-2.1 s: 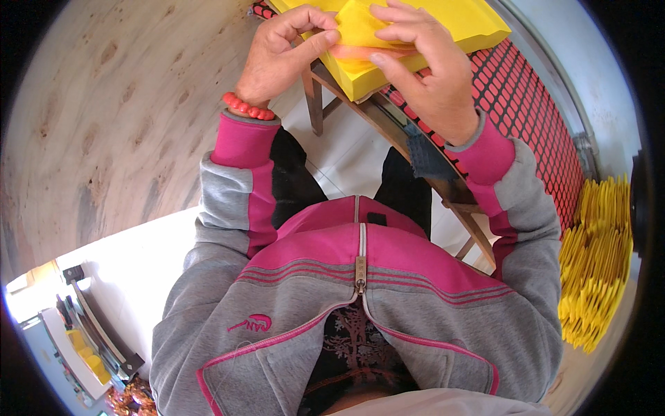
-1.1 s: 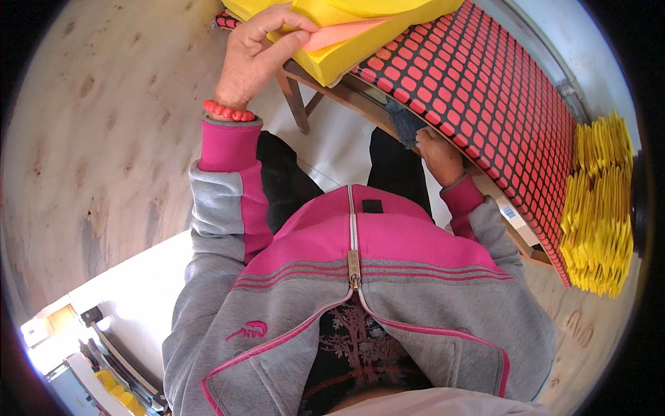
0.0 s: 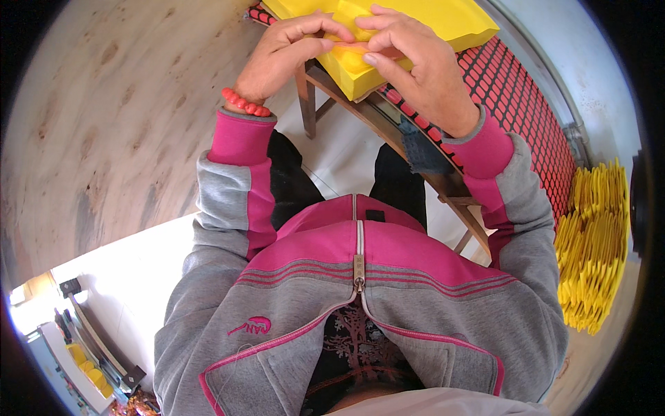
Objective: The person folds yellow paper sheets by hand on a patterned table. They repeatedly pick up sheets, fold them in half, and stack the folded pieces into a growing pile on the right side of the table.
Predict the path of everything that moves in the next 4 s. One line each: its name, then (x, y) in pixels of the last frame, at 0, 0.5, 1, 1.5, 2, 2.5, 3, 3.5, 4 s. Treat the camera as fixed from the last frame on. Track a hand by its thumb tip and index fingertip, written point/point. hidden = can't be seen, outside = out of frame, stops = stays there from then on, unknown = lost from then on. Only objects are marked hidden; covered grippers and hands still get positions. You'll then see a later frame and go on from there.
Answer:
bunch of yellow paper sheets with a pink sheet inside: (359, 12) (357, 13) (355, 14) (354, 15) (365, 23) (382, 28) (384, 15) (357, 7) (352, 13)
left hand: (328, 42)/(344, 45) (342, 55)/(343, 46) (343, 59)/(347, 45) (341, 59)/(345, 46) (333, 41)/(335, 35) (329, 23)/(327, 18) (330, 25)/(326, 23) (326, 28)/(347, 30) (318, 36)/(337, 38)
right hand: (370, 55)/(373, 46) (368, 51)/(377, 44) (368, 49)/(379, 43) (366, 48)/(374, 42) (385, 67)/(393, 49) (424, 170)/(426, 159) (407, 184)/(412, 172) (366, 69)/(360, 47) (367, 65)/(367, 47)

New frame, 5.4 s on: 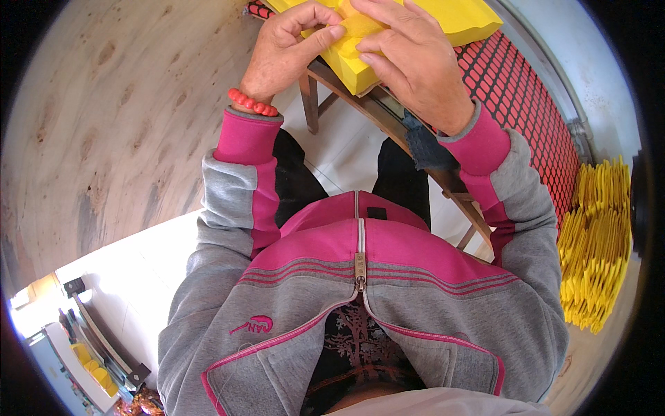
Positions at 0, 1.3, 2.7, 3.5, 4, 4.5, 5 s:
left hand: (329, 32)/(331, 28) (330, 25)/(319, 22) (328, 42)/(332, 34) (319, 32)/(319, 25) (332, 48)/(344, 34) (330, 51)/(339, 33) (334, 44)/(335, 35)
right hand: (367, 54)/(370, 38) (375, 65)/(369, 57) (370, 58)/(379, 47) (368, 57)/(378, 48) (369, 55)/(381, 45) (367, 54)/(379, 47) (379, 44)/(391, 30)

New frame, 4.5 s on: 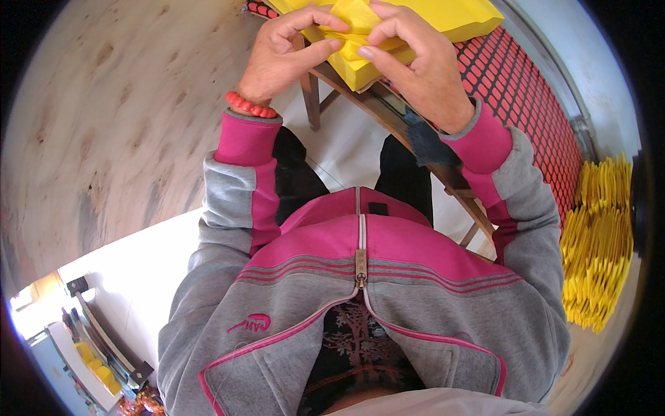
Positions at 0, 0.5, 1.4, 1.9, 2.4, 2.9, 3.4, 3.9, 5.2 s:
bunch of yellow paper sheets with a pink sheet inside: (359, 14) (360, 14) (367, 10) (364, 11) (363, 11) (365, 3) outside outside (509, 129)
left hand: (330, 46)/(339, 28) (334, 40)/(335, 31) (335, 26)/(333, 21) (334, 28)/(332, 22) (323, 30)/(329, 23) (341, 32)/(331, 22) (348, 39)/(360, 8) outside (511, 105)/(511, 78)
right hand: (367, 49)/(379, 42) (379, 39)/(390, 24) (376, 54)/(377, 42) (375, 53)/(381, 47) (376, 50)/(379, 47) (399, 31)/(401, 22) (469, 48)/(466, 39) (451, 59)/(446, 56) (547, 131)/(540, 125)

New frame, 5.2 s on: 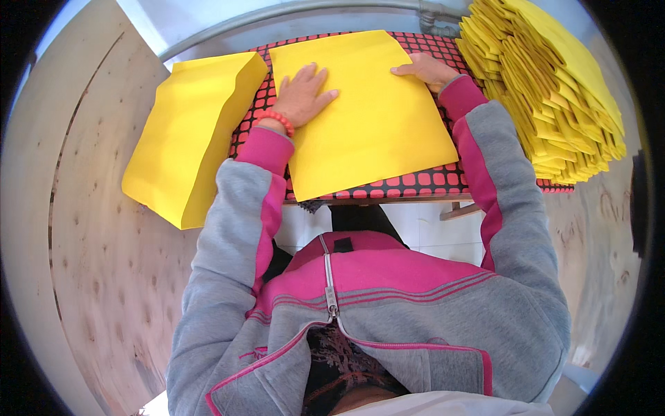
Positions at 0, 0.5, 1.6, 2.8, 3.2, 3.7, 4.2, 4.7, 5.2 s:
bunch of yellow paper sheets with a pink sheet inside: (362, 109) (365, 112) (367, 118) (376, 110) (378, 113) (379, 109) (382, 112) (380, 113) (375, 112)
left hand: (336, 95)/(323, 71) (340, 101)/(316, 67) (350, 113)/(335, 80) (348, 115)/(336, 79) (348, 123)/(339, 87) (347, 124)/(338, 87) stops
right hand: (391, 69)/(387, 70) (387, 47)/(390, 53) (397, 67)/(402, 63) (444, 91)/(446, 99) (442, 95)/(448, 93) (415, 43)/(415, 53) (412, 35)/(417, 42) (400, 46)/(406, 38) (385, 32)/(388, 42)

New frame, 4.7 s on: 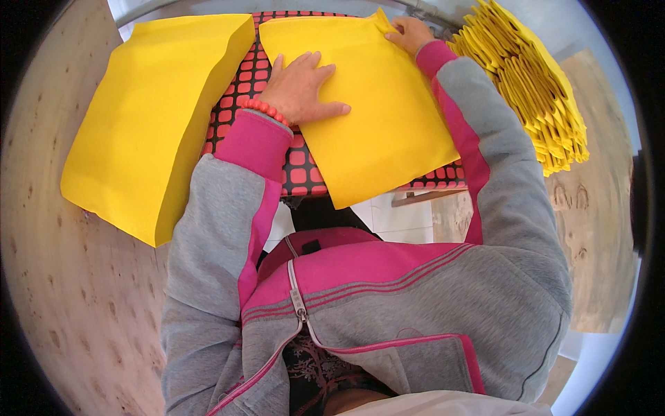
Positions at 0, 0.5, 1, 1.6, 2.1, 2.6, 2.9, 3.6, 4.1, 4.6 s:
bunch of yellow paper sheets with a pink sheet inside: (364, 102) (360, 100) (360, 100) (364, 103) (372, 104) (371, 103) (373, 104) (367, 101) (372, 72) (361, 83)
left hand: (340, 111)/(327, 69) (341, 110)/(327, 68) (341, 112)/(326, 68) (342, 113)/(329, 72) (338, 108)/(324, 68) (331, 109)/(315, 71) (330, 107)/(315, 70) (330, 111)/(313, 75) (312, 79)/(301, 46) (358, 152)/(358, 119)
right hand: (387, 37)/(394, 31) (378, 22)/(376, 32) (388, 28)/(392, 26) (403, 57)/(412, 57) (449, 94)/(441, 104) (438, 100)/(440, 108) (432, 73)/(429, 85) (392, 44)/(393, 45) (424, 49)/(422, 51) (427, 109)/(420, 104)

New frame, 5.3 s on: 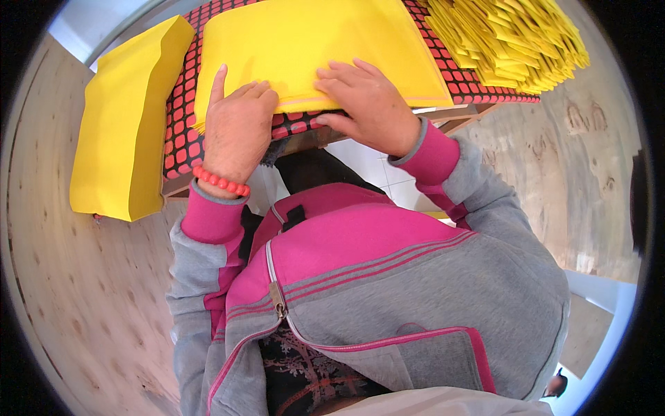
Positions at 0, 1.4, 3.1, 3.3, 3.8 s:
bunch of yellow paper sheets with a pink sheet inside: (312, 50) (311, 34) (300, 39) stops
left hand: (264, 103)/(268, 103) (209, 72)/(204, 69) (205, 82)/(194, 68) (204, 78)/(192, 56) (323, 92)/(303, 49)
right hand: (326, 118)/(320, 84) (410, 32)/(415, 32) (413, 39)/(414, 24) stops

